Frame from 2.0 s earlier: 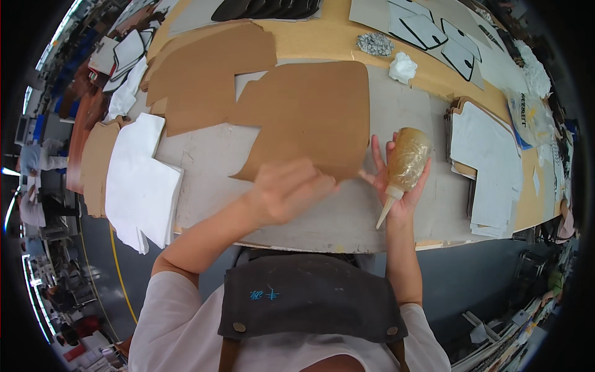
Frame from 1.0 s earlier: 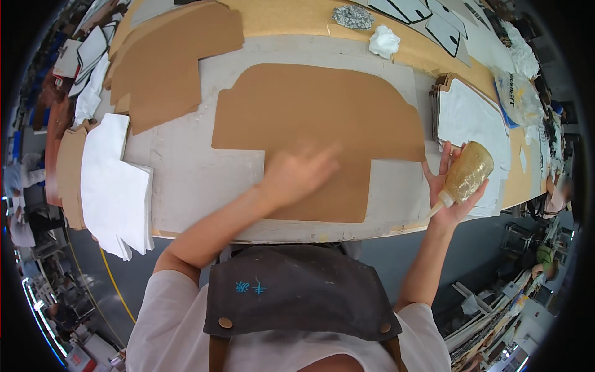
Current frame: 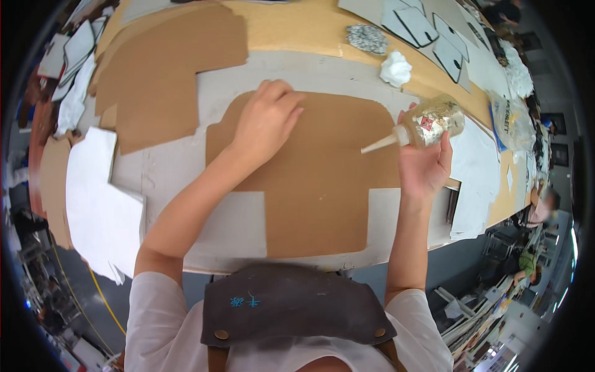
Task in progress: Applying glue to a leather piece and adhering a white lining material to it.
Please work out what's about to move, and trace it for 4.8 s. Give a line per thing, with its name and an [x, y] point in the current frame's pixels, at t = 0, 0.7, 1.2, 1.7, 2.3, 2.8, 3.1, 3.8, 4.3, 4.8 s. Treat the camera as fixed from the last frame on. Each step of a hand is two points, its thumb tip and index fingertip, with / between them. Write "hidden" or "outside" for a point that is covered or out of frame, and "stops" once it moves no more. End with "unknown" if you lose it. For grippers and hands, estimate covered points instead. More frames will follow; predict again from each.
clear glue bottle with nozzle: [430, 123] [453, 114] [441, 108] [416, 116] [404, 141] [434, 145] [425, 134] [262, 82] [242, 84] [246, 84]
gray speckled rag: [367, 39] [360, 56] [351, 85] [342, 94] [329, 95] [345, 41] stops
left hand: [294, 109]/[301, 97] [351, 52]/[357, 51] [341, 89]/[349, 85] [339, 98]/[343, 104] [319, 91]/[326, 97] [344, 53]/[346, 43] [313, 75]/[316, 53] [251, 173]/[234, 144] stops
right hand: [447, 133]/[437, 110] [464, 121]/[456, 102] [449, 116]/[445, 93] [420, 125]/[412, 102] [387, 168]/[421, 128] [442, 155]/[433, 131] [438, 145]/[425, 118] [249, 95]/[262, 68] [230, 99]/[237, 75] [233, 98]/[242, 82]

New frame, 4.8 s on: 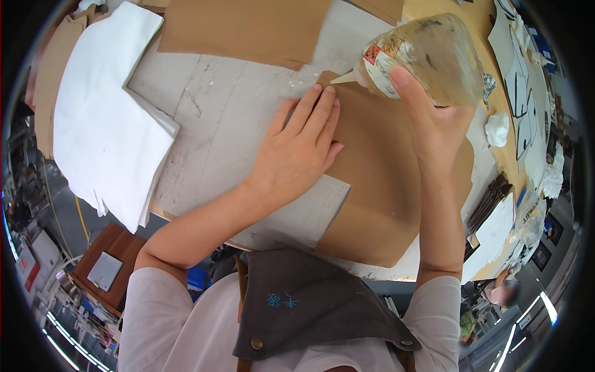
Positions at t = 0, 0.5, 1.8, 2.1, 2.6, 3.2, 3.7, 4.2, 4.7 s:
clear glue bottle with nozzle: [418, 62] [437, 73] [474, 91] [485, 111] [492, 127] [494, 129] [503, 155] [508, 173] [504, 193]
left hand: [331, 145]/[333, 104] [326, 147]/[329, 104] [313, 145]/[320, 103] [307, 140]/[315, 99] [302, 132]/[311, 95] [299, 131]/[311, 94] [293, 126]/[307, 90] [290, 125]/[303, 89] [289, 122]/[302, 86]
right hand: [394, 66]/[410, 53] [408, 76]/[439, 56] [457, 87]/[476, 78] [471, 105]/[492, 99] [478, 119]/[495, 111] [480, 120]/[498, 116] [497, 148]/[508, 145] [505, 165]/[507, 163] [504, 186]/[504, 185]

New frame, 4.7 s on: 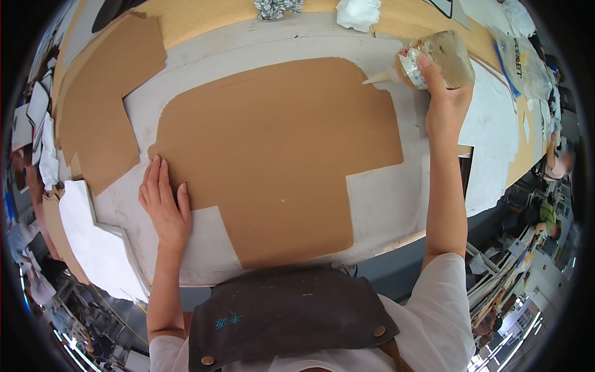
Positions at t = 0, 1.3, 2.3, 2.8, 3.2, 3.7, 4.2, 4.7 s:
clear glue bottle with nozzle: [434, 63] [461, 122] [450, 162] [427, 155] [420, 152] [416, 167] [423, 173] [419, 176]
right hand: [420, 56]/[427, 54] [449, 116]/[466, 108] [452, 159]/[454, 147] [428, 154]/[431, 135] [419, 150]/[423, 131] [416, 165]/[420, 144] [423, 174]/[427, 150] [419, 177]/[425, 153]

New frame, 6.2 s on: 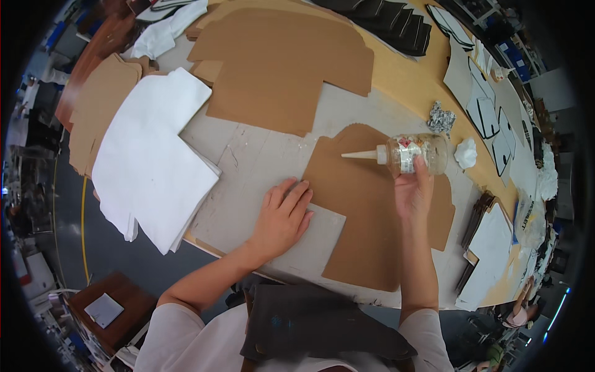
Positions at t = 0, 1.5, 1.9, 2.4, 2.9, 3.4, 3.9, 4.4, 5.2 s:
clear glue bottle with nozzle: [416, 154] [366, 160] [358, 174] [382, 188] [401, 199] [399, 213] [385, 242] [378, 261] [415, 279]
left hand: [307, 212]/[310, 190] [278, 190]/[283, 172] [279, 188]/[284, 172] [285, 190]/[295, 176] [298, 193]/[317, 180] [296, 190]/[316, 176] [298, 183]/[317, 172] [300, 180]/[319, 170] [292, 176]/[312, 166]
right hand: [418, 157]/[418, 141] [360, 163]/[369, 145] [339, 188]/[367, 156] [361, 200]/[393, 168] [384, 209]/[412, 182] [394, 216]/[399, 203] [374, 250]/[387, 229] [356, 275]/[391, 240] [396, 288]/[430, 263]

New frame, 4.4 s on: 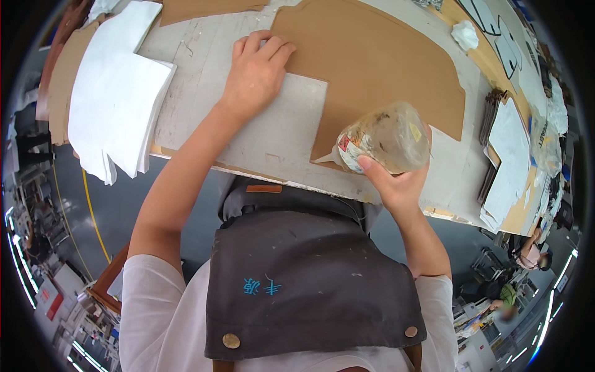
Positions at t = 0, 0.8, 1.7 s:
clear glue bottle with nozzle: [383, 139] [435, 172] [460, 187]
left hand: [273, 63]/[292, 47] [262, 60]/[283, 45] [252, 59]/[273, 43]
right hand: [356, 160]/[396, 113] [413, 183]/[450, 153] [447, 191]/[471, 174]

